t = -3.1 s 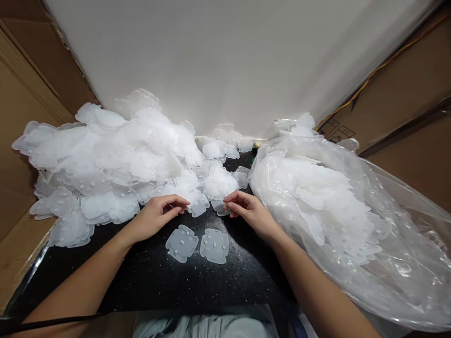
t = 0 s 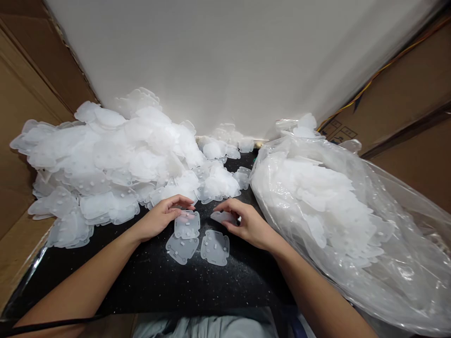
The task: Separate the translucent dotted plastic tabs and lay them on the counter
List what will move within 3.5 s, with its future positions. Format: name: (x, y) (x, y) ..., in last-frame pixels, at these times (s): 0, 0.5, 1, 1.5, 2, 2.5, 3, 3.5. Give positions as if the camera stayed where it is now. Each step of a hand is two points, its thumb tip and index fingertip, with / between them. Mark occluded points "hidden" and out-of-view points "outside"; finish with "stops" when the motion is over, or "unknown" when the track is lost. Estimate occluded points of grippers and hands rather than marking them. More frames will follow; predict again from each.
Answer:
translucent dotted plastic tab: (187, 224) (183, 244) (181, 268) (179, 275) stops
translucent dotted plastic tab: (224, 217) (215, 271) stops
translucent dotted plastic tab: (182, 248) (178, 258) (172, 275) (169, 282) stops
translucent dotted plastic tab: (215, 247) (210, 268) stops
translucent dotted plastic tab: hidden hidden hidden (210, 195) (215, 213) (219, 218) stops
left hand: (188, 210)/(193, 206) (182, 240)/(194, 235) (179, 256)/(187, 255) (169, 207)/(172, 194) (188, 220)/(196, 224) (187, 214)/(194, 210) (185, 198)/(191, 204) (186, 208)/(193, 205)
right hand: (222, 224)/(214, 214) (212, 271)/(205, 252) (215, 205)/(208, 206) (217, 202)/(210, 202) (220, 200)/(224, 205) (224, 200)/(219, 208) (223, 203)/(220, 208) (223, 205)/(220, 209)

